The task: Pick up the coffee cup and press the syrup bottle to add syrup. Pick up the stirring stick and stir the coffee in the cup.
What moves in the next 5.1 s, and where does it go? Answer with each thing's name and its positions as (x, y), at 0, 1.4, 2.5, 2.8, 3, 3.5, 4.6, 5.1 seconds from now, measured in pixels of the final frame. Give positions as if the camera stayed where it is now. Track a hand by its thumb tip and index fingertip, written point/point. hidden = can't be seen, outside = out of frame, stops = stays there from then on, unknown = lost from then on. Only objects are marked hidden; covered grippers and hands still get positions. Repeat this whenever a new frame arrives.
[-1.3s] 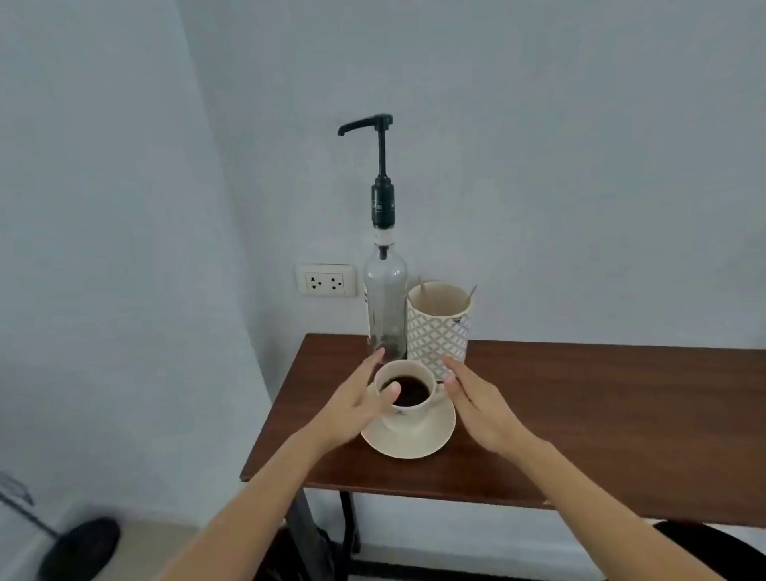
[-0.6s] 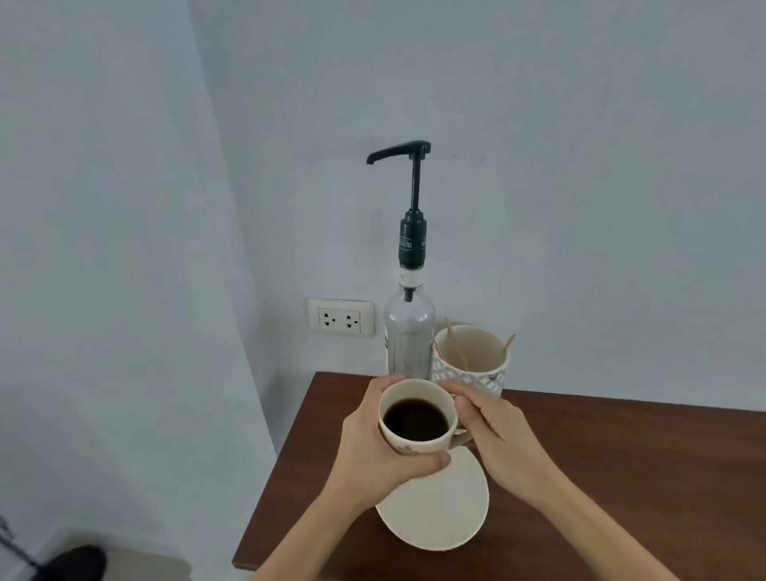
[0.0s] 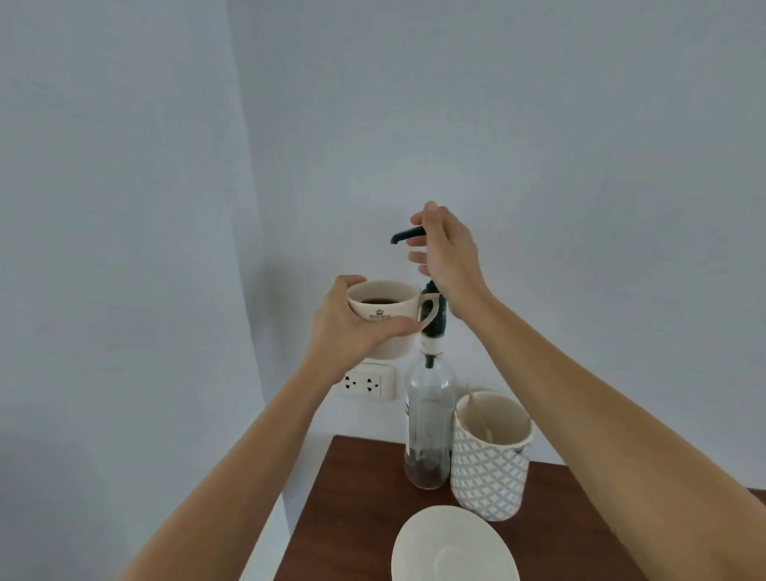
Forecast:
white coffee cup: (385, 317) (385, 293) (386, 292) (388, 296) (395, 321) (437, 453) (459, 554) (456, 557)
left hand: (419, 324)/(373, 282) (419, 294)/(376, 260) (421, 294)/(378, 259) (422, 299)/(376, 260) (428, 334)/(386, 284) (470, 501)/(430, 413) outside/(453, 506) outside/(455, 510)
right hand: (432, 204)/(414, 226) (426, 227)/(415, 239) (428, 225)/(417, 240) (445, 232)/(451, 224) (458, 280)/(444, 291) (490, 410)/(454, 419) (499, 517)/(473, 522) (484, 424)/(493, 442)

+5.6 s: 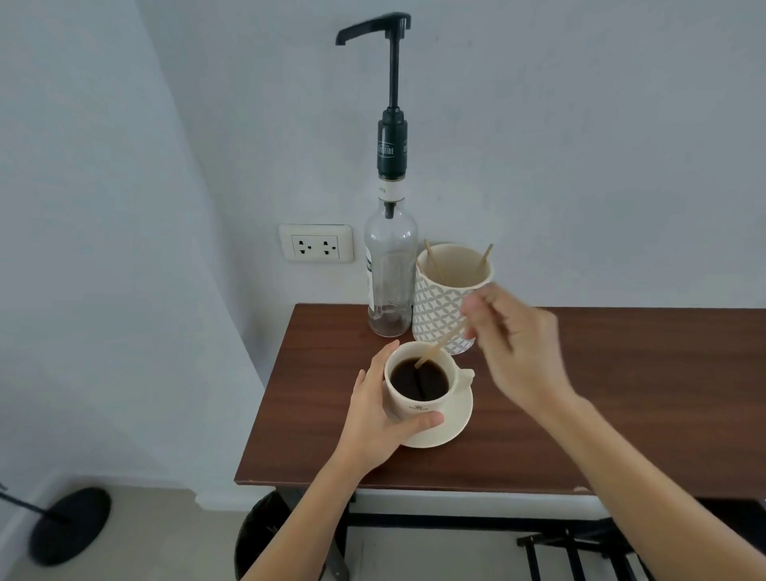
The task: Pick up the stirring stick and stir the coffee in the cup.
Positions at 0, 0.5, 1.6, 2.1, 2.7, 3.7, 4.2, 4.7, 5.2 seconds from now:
wooden stirring stick: (443, 341) (431, 342) (434, 362) (423, 353) (437, 366) (434, 347) (441, 365) (434, 349) (467, 349)
right hand: (470, 291)/(465, 317) (435, 313)/(438, 334) (445, 313)/(449, 343) (437, 312)/(438, 339) (447, 311)/(452, 343) (444, 308)/(448, 333) (447, 307)/(458, 338) (447, 305)/(451, 330) (504, 291)/(491, 317)

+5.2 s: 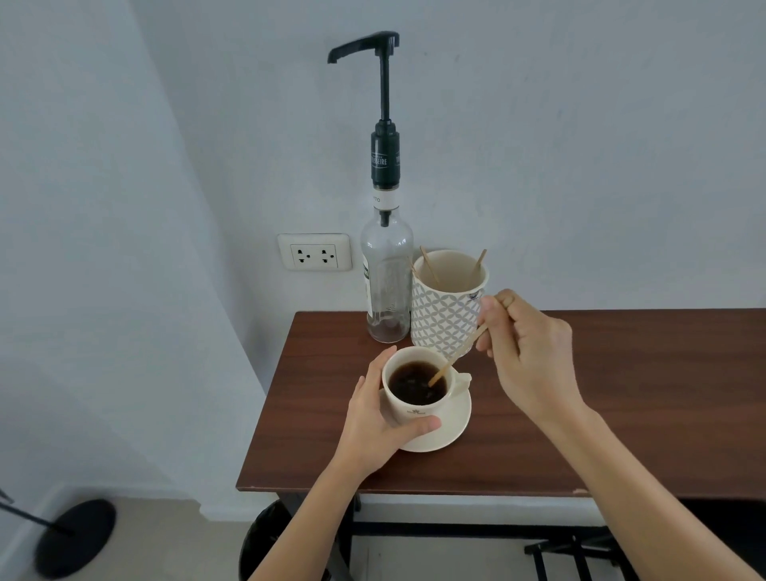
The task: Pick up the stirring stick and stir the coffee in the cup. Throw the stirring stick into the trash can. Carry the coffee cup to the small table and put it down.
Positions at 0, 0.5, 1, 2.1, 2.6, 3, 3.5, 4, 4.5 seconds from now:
white coffee cup: (419, 386) (419, 386) (419, 386) (419, 386) (419, 386) (419, 386) (419, 386) (419, 386) (414, 422)
white saucer: (429, 416) (429, 416) (429, 416) (429, 416) (429, 416) (429, 416) (429, 416) (422, 406) (420, 438)
wooden stirring stick: (461, 352) (470, 340) (440, 305) hidden hidden hidden hidden hidden hidden
left hand: (439, 422)/(407, 348) (441, 423)/(404, 347) (276, 350)/(252, 319) (166, 363)/(151, 332) (192, 341)/(185, 303) (357, 401)/(342, 349) (418, 412)/(390, 354) (414, 426)/(380, 360) (407, 472)/(374, 392)
right hand: (496, 295)/(484, 320) (514, 296)/(498, 320) (520, 279)/(494, 296) (222, 449)/(219, 457) (218, 353)/(228, 348) (410, 382)/(402, 380) (470, 390)/(465, 369) (457, 409)/(472, 386) (451, 465)/(463, 444)

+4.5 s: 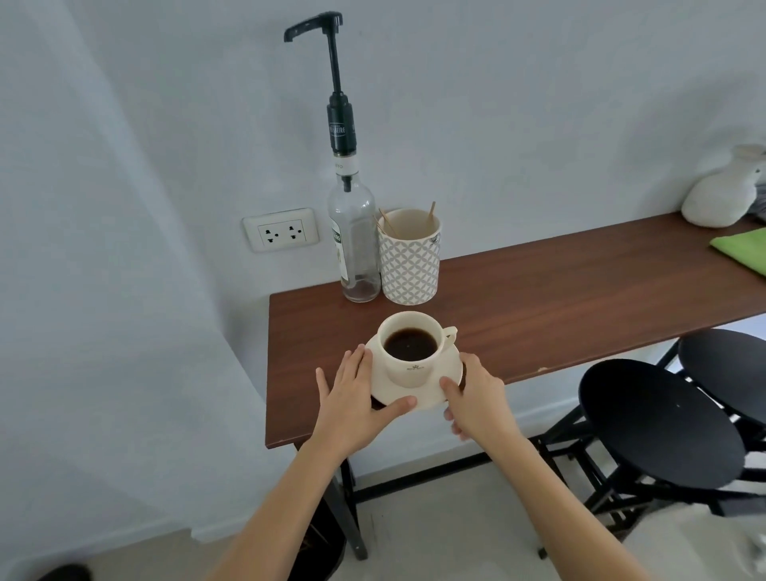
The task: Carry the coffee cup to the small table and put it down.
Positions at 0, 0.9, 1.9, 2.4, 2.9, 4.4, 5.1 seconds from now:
white coffee cup: (410, 349) (396, 398) hidden hidden hidden hidden hidden
white saucer: (413, 370) (400, 421) hidden hidden hidden hidden hidden
left hand: (414, 390)/(367, 340) (400, 460)/(345, 399) unknown
right hand: (446, 376)/(451, 360) (440, 429)/(433, 377) unknown

